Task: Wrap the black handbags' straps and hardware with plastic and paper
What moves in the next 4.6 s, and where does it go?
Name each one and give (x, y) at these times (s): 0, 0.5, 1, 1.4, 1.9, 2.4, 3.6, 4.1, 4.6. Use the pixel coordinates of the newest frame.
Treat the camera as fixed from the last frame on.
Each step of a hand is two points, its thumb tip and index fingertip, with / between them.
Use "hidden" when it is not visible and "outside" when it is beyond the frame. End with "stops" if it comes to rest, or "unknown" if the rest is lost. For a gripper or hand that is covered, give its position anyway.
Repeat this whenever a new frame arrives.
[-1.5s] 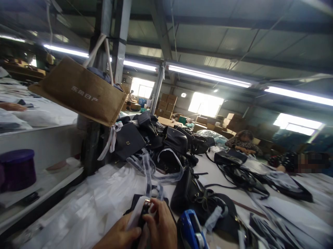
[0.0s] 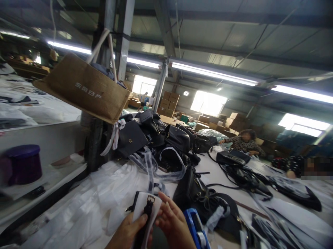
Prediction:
white wrapping sheet: (143, 210) (147, 213) (149, 215) (150, 213) (152, 216) (155, 221) (151, 228) stops
left hand: (149, 211)/(153, 221) (154, 215)/(156, 230) (156, 213)/(159, 209) (157, 216)/(160, 213) (158, 215)/(159, 217) (154, 227)/(160, 225) (161, 223)/(155, 220) (162, 219)/(157, 220) (161, 217)/(158, 221)
right hand: (164, 206)/(158, 194) (158, 216)/(157, 213) (157, 210)/(162, 215) (159, 216)/(159, 209) (161, 211)/(160, 206) (164, 214)/(162, 207) outside outside unknown

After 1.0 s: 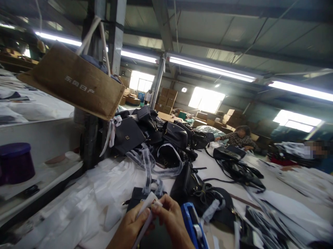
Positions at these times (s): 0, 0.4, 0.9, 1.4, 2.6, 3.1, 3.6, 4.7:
white wrapping sheet: (146, 211) (147, 209) (149, 212) (152, 217) (148, 223) (147, 222) (148, 221) (134, 212)
left hand: (152, 209)/(156, 205) (154, 211)/(157, 209) (154, 211)/(156, 213) (151, 222)/(157, 220) (158, 219)/(152, 215) (158, 214)/(154, 215) (158, 212)/(155, 217) (144, 198)/(144, 205)
right hand: (154, 206)/(159, 211) (155, 211)/(156, 205) (158, 206)/(157, 202) (161, 209)/(159, 203) outside outside unknown

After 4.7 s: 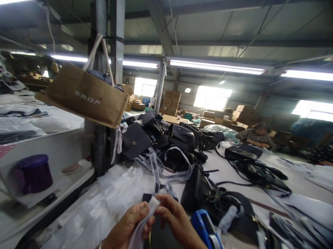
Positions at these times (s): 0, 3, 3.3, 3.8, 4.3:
white wrapping sheet: (144, 221) (149, 232) (149, 233) (148, 232) (139, 231)
left hand: (153, 207)/(153, 213) (154, 229)/(152, 234) (154, 235)/(153, 233) (152, 226)/(150, 233) (146, 225)/(147, 234)
right hand: (158, 208)/(155, 202) outside (154, 238)/(148, 239) (155, 235)/(158, 216) (145, 230)/(143, 211)

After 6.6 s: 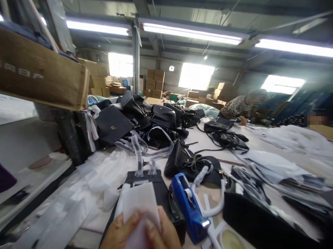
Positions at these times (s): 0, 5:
white wrapping sheet: (140, 210) (183, 178)
left hand: (139, 207)/(139, 204) (187, 180)/(187, 179)
right hand: (153, 216)/(148, 217) (190, 173)/(188, 173)

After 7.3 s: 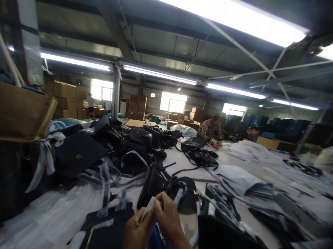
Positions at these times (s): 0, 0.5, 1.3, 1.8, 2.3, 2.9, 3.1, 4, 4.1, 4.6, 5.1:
white wrapping sheet: (148, 210) (148, 212) (153, 208) (148, 223) (144, 224) (143, 225) (145, 225) (142, 222) (139, 223) (144, 219) (134, 235)
left hand: (157, 210)/(156, 217) (153, 207)/(152, 214) (145, 219)/(154, 210) (155, 217)/(155, 216) (153, 217)/(150, 216) (151, 214)/(151, 218) (153, 215)/(153, 221) (147, 211)/(150, 219) (144, 212)/(148, 220) (152, 212)/(151, 222) (139, 216)/(144, 218)
right hand: (158, 201)/(156, 205) (155, 202)/(154, 204) (160, 200)/(157, 204) (158, 204)/(157, 205) outside outside outside (153, 208)/(150, 206) (151, 208)/(148, 207) (148, 204)/(151, 212) (136, 235)/(136, 237)

